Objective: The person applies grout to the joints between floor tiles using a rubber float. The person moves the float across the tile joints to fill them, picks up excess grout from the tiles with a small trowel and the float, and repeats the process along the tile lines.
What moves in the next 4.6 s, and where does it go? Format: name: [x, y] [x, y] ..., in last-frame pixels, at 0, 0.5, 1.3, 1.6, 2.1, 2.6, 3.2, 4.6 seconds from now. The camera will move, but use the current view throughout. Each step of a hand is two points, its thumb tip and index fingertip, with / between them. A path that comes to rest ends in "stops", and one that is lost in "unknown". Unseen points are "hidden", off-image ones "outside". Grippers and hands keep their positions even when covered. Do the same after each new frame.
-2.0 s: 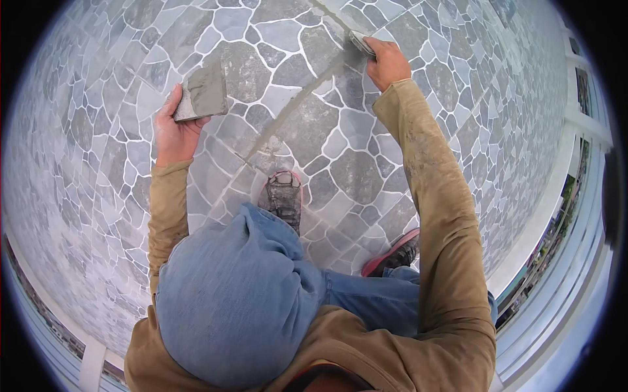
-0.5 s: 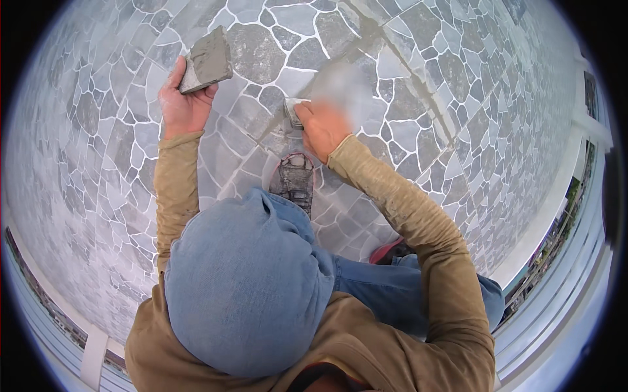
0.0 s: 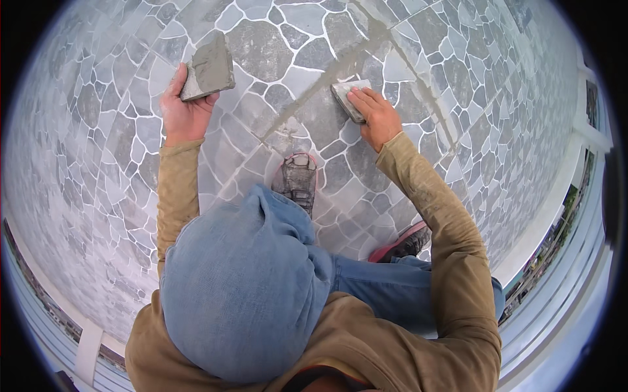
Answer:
small flat trowel loaded with grey grout: [209, 68] [212, 64] [211, 67] [208, 65] [212, 72] [212, 75] [207, 75] [219, 82]
grey rubber grout float: [349, 99] [311, 104] [336, 78] [273, 147] [321, 83] [339, 71] [322, 84] [285, 120]
left hand: [178, 69]/[199, 59] [183, 65]/[203, 56] [175, 69]/[195, 61] [176, 67]/[196, 58] [181, 73]/[202, 65] [178, 77]/[198, 70] [178, 76]/[198, 66] [188, 83]/[206, 74]
right hand: [369, 111]/[353, 85] [319, 121]/[315, 104] [338, 103]/[335, 83] [286, 156]/[280, 139] [347, 103]/[321, 83] [352, 93]/[344, 68] [328, 105]/[326, 90] [308, 128]/[285, 126]

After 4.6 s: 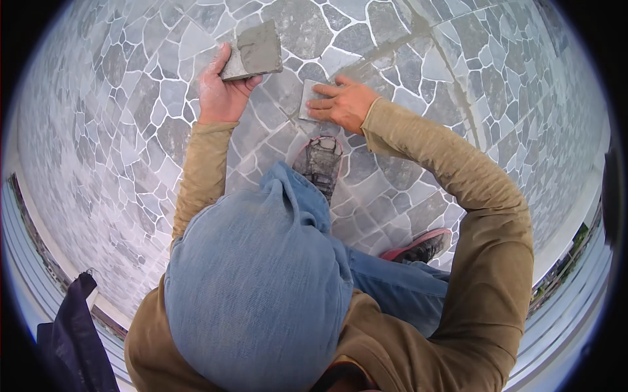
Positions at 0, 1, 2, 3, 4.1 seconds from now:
small flat trowel loaded with grey grout: [252, 52] [235, 37] [228, 45] [243, 35] [249, 35]
grey rubber grout float: [315, 101] [329, 93] [361, 75] [392, 59] [419, 42]
left hand: [220, 49]/[240, 43] [203, 32]/[222, 28] [193, 47]/[213, 38] [208, 35]/[227, 27] [218, 31]/[237, 25]
right hand: [337, 112]/[314, 107] [347, 116]/[328, 101] [379, 98]/[361, 73] [403, 86]/[390, 57] [437, 62]/[431, 37]

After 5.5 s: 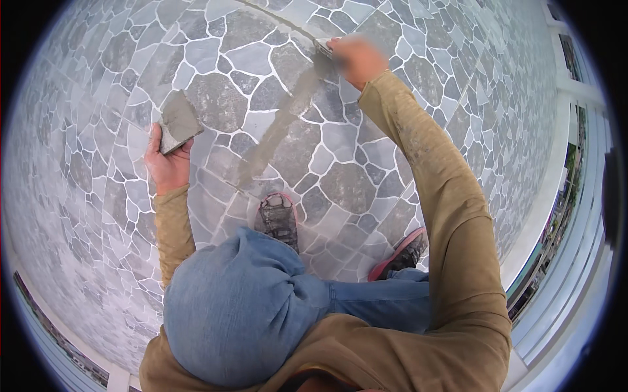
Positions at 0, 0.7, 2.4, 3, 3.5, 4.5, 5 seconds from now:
small flat trowel loaded with grey grout: [179, 122] [169, 127] [172, 128] [274, 118] [313, 97] [348, 145] [358, 103]
grey rubber grout float: [328, 52] [339, 69] [347, 58] [332, 105] [394, 128] [406, 165] [390, 155]
left hand: [150, 131]/[164, 119] [147, 134]/[160, 121] [146, 133]/[161, 119] [246, 109]/[269, 106] [280, 78]/[304, 79] [332, 121]/[348, 129] [332, 107]/[339, 77]
right hand: [346, 63]/[328, 46] [356, 80]/[338, 60] [368, 64]/[346, 52] [341, 134]/[322, 96] [396, 150]/[394, 126] [423, 172]/[420, 161] [407, 166]/[394, 155]

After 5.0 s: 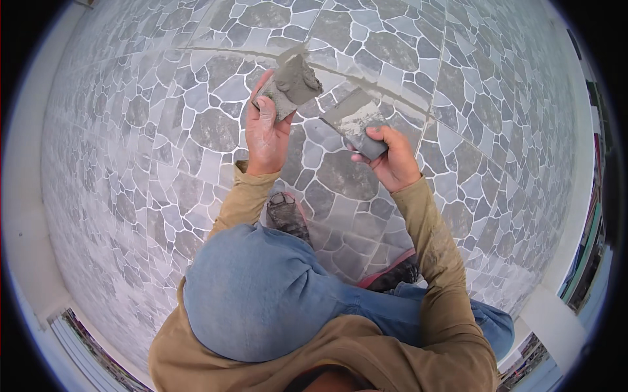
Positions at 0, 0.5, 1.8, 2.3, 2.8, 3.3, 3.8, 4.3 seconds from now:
small flat trowel loaded with grey grout: [289, 86] [330, 115] [297, 117] [323, 121] [365, 147] [339, 141] [190, 137] [281, 148]
grey rubber grout float: [355, 122] [359, 128] [348, 108] [426, 109] [441, 162] [431, 169] [445, 133] [430, 126]
left hand: [259, 96]/[271, 74] [322, 144]/[324, 101] [280, 113]/[303, 105] [299, 112]/[318, 112] [350, 126]/[363, 134] [324, 128]/[339, 133] [182, 165]/[201, 132] [264, 173]/[274, 116]
right hand: [374, 127]/[362, 123] [380, 119]/[365, 120] [365, 136]/[370, 102] [430, 129]/[426, 104] [461, 173]/[442, 155] [449, 173]/[431, 161] [455, 145]/[451, 124] [444, 135]/[431, 122]

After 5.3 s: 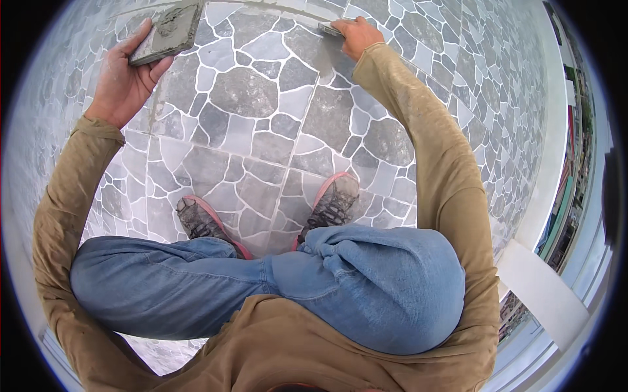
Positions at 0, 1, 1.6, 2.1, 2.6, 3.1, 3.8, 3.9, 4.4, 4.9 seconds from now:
small flat trowel loaded with grey grout: [168, 32] [202, 48] [237, 98] [202, 66] [164, 76] hidden hidden hidden hidden hidden
grey rubber grout float: [332, 29] [330, 56] [268, 101] [318, 102] [330, 130] [302, 132] [302, 118] [297, 118] [352, 103] [304, 170]
left hand: [143, 32]/[166, 23] [177, 38]/[199, 41] [237, 69]/[243, 80] [181, 50]/[203, 55] [143, 53]/[172, 49] [143, 57]/[172, 57] [134, 63]/[158, 58] [133, 65]/[158, 57] [139, 61]/[166, 59] [133, 69]/[160, 66]
right hand: [351, 42]/[334, 28] [344, 77]/[331, 63] [312, 116]/[272, 99] [340, 118]/[315, 107] [346, 147]/[323, 131] [315, 145]/[303, 129] [323, 137]/[307, 118] [316, 137]/[298, 116] [353, 119]/[346, 102] [323, 181]/[300, 172]

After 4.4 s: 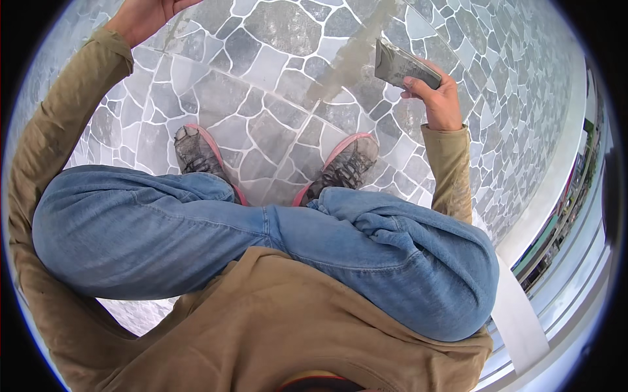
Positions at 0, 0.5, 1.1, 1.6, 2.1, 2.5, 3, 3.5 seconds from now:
grey rubber grout float: [403, 67] [330, 121] [347, 77] [399, 8] [396, 0] [374, 36] [390, 13] [350, 57]
right hand: [402, 82]/[397, 64] [346, 137]/[325, 121] [362, 94]/[349, 71] [410, 25]/[398, 4] [408, 12]/outside [393, 50]/[380, 30] [402, 31]/[395, 14] [364, 69]/[361, 51]

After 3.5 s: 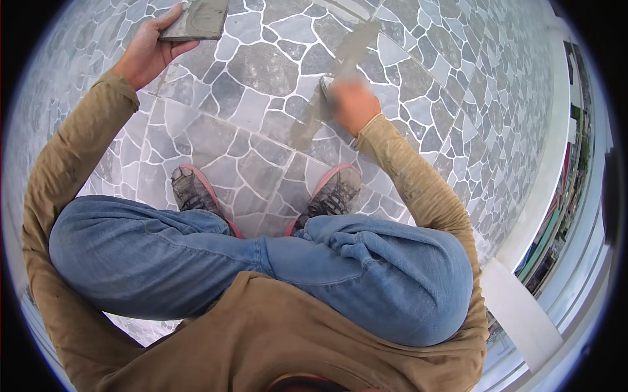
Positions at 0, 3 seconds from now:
small flat trowel loaded with grey grout: [196, 20] [245, 41]
grey rubber grout float: [329, 91] [388, 80]
left hand: [181, 6]/[198, 13] [227, 17]/[244, 29]
right hand: [343, 101]/[339, 84] [392, 99]/[393, 83]

